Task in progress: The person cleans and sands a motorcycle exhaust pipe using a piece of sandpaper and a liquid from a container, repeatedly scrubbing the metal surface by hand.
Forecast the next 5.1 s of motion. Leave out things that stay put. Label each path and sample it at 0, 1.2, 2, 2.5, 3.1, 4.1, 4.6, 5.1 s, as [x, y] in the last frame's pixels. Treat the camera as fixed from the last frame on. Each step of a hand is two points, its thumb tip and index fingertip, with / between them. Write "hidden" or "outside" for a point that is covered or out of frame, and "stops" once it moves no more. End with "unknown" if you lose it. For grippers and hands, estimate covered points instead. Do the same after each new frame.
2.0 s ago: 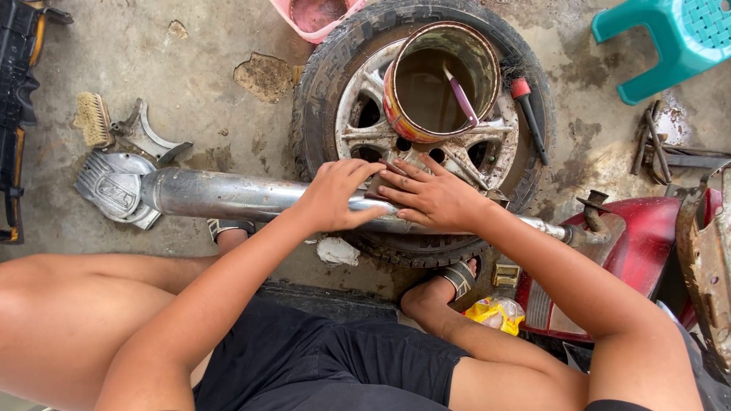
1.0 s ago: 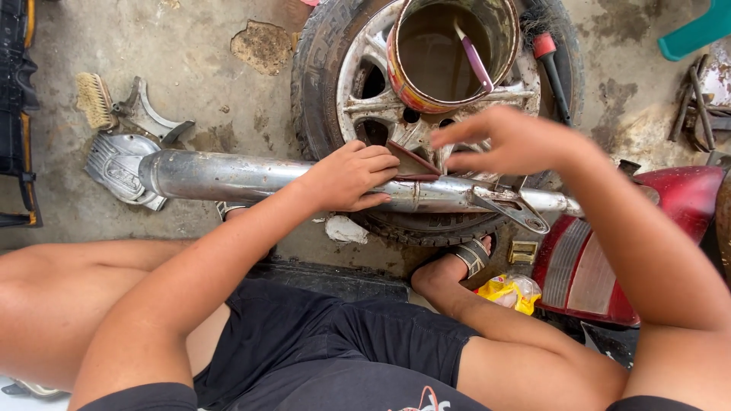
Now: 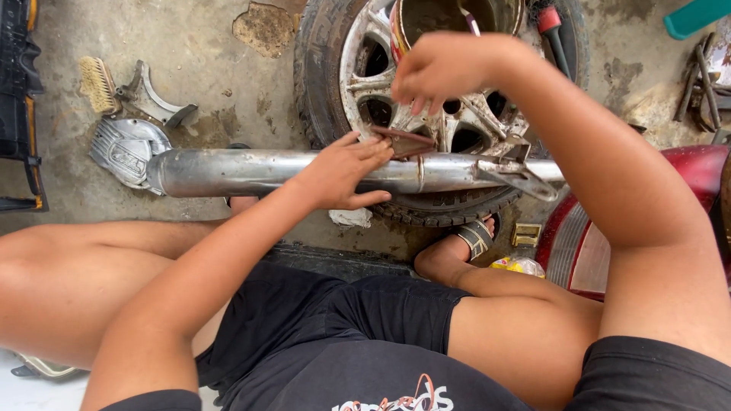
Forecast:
folded brown sandpaper: [404, 143] [403, 136] [388, 138] [400, 138] [395, 137] [387, 135] [383, 133] [396, 136]
left hand: [391, 197]/[395, 150] [370, 199]/[392, 151] [349, 195]/[348, 145] stops
right hand: [400, 86]/[397, 105] [397, 154]/[418, 142] [387, 148]/[398, 102] [399, 145]/[404, 106] [393, 147]/[400, 106] [383, 142]/[385, 103] [382, 138]/[382, 99] [395, 142]/[397, 105]

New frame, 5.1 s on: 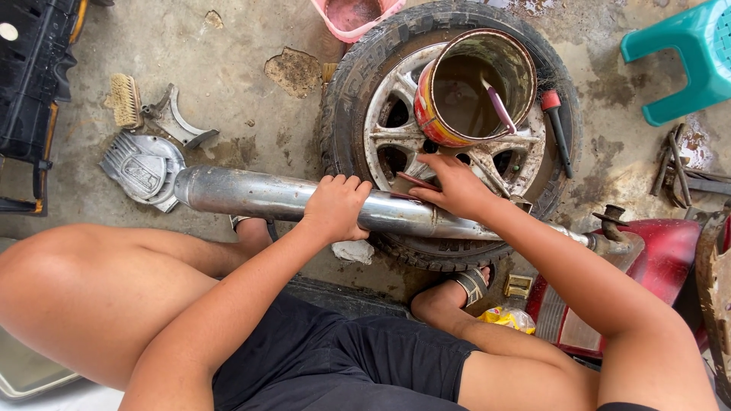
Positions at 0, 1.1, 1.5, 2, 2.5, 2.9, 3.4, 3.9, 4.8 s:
folded brown sandpaper: [413, 185] [401, 180] [412, 168] [413, 173] [399, 188] [407, 173] [404, 187] [409, 184] [408, 175]
right hand: [412, 191]/[416, 157] [401, 187]/[400, 154] [415, 174]/[415, 150] [412, 180]/[412, 149] [403, 192]/[388, 172] [412, 182]/[392, 159] [409, 189]/[391, 166] [412, 190]/[395, 164] [414, 181]/[395, 158]

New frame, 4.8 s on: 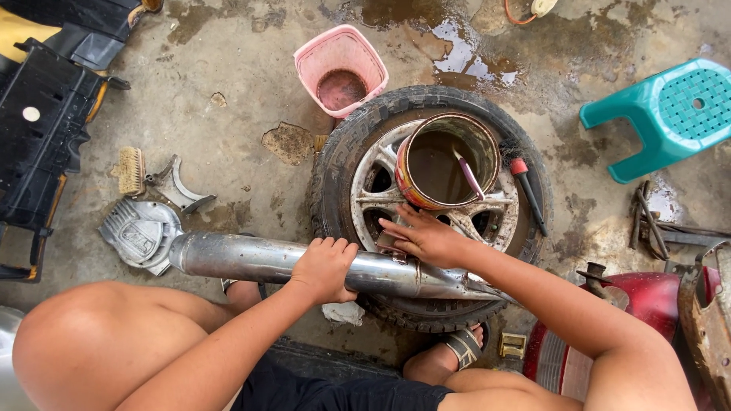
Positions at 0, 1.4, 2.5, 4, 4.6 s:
right hand: [397, 245]/[379, 223] [389, 251]/[372, 230] [382, 249]/[364, 226] [395, 250]/[378, 225] [384, 248]/[366, 223]

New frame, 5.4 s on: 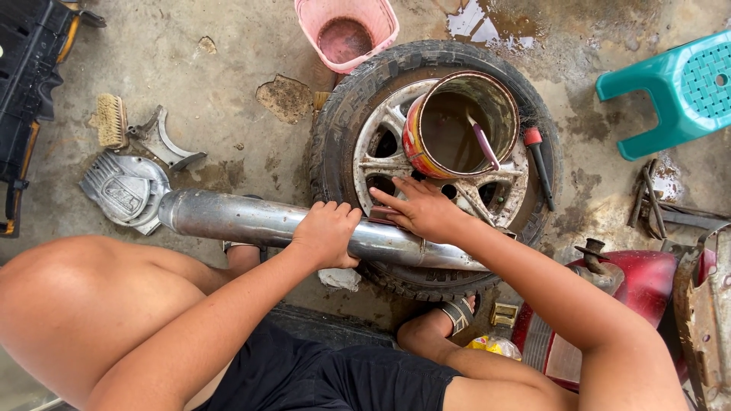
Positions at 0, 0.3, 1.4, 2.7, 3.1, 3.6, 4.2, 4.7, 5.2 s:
chrome motorcycle exhaust pipe: [383, 242] [383, 241] [382, 240] [382, 243] [382, 243] [382, 244] [382, 243] [384, 242] [375, 195]
folded brown sandpaper: [384, 212] [393, 208] [402, 208] [397, 212] [401, 208] [394, 221] [395, 219] [396, 215] [402, 184]
left hand: [354, 262]/[352, 220] [354, 262]/[352, 220] [353, 262]/[352, 220] [351, 259]/[352, 220] [349, 257]/[353, 219] [349, 257]/[354, 218] [349, 258]/[353, 219] [339, 256]/[360, 216] [331, 198]/[367, 160]
right hand: [388, 215]/[371, 189] [395, 218]/[378, 193] [406, 222]/[387, 198] [402, 221]/[380, 198] [408, 217]/[386, 193] [400, 227]/[373, 205] [400, 225]/[376, 200] [405, 222]/[385, 198] [411, 191]/[400, 157]

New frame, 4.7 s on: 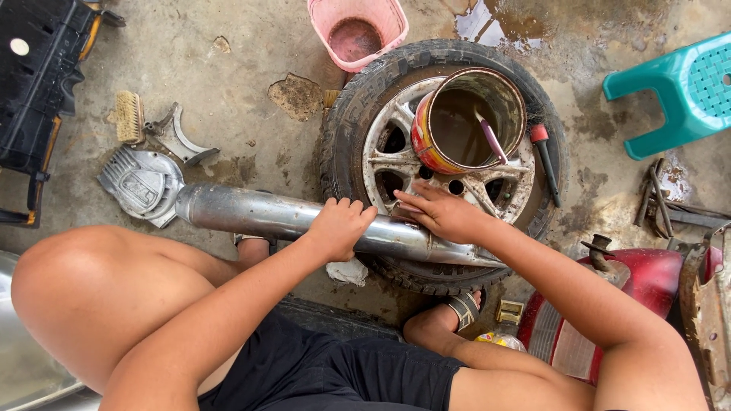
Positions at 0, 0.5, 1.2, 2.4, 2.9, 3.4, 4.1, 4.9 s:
chrome motorcycle exhaust pipe: [392, 236] [385, 189] [382, 177] [372, 190] stops
folded brown sandpaper: [404, 209] [411, 178] [447, 213] [387, 182] [385, 184] [388, 190] [378, 197] [373, 201]
left hand: [348, 249]/[369, 210] [342, 192]/[377, 155] [362, 192]/[374, 146] [366, 212]/[368, 163] [365, 213]/[367, 163] [363, 212]/[366, 166] stops
right hand: [413, 215]/[394, 192] [420, 185]/[410, 152] [458, 217]/[446, 209] [381, 186]/[394, 161] [390, 186]/[396, 157] [390, 191]/[390, 163] [383, 200]/[378, 154] [380, 204]/[378, 161]

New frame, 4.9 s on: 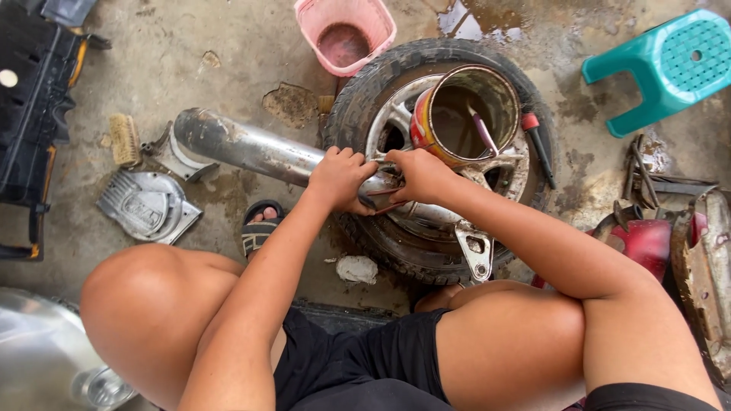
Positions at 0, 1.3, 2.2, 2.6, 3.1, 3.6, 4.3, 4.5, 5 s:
folded brown sandpaper: [385, 200] [388, 198] [395, 187] [391, 193] [395, 194] [395, 194] [401, 189] [401, 192] [400, 197]
right hand: [393, 202]/[386, 161] [394, 201]/[390, 164] [400, 191]/[396, 153] [394, 195]/[392, 163] [396, 198]/[396, 167] [397, 198]/[397, 164] [400, 196]/[400, 154] [403, 199]/[398, 154] [398, 203]/[397, 161]

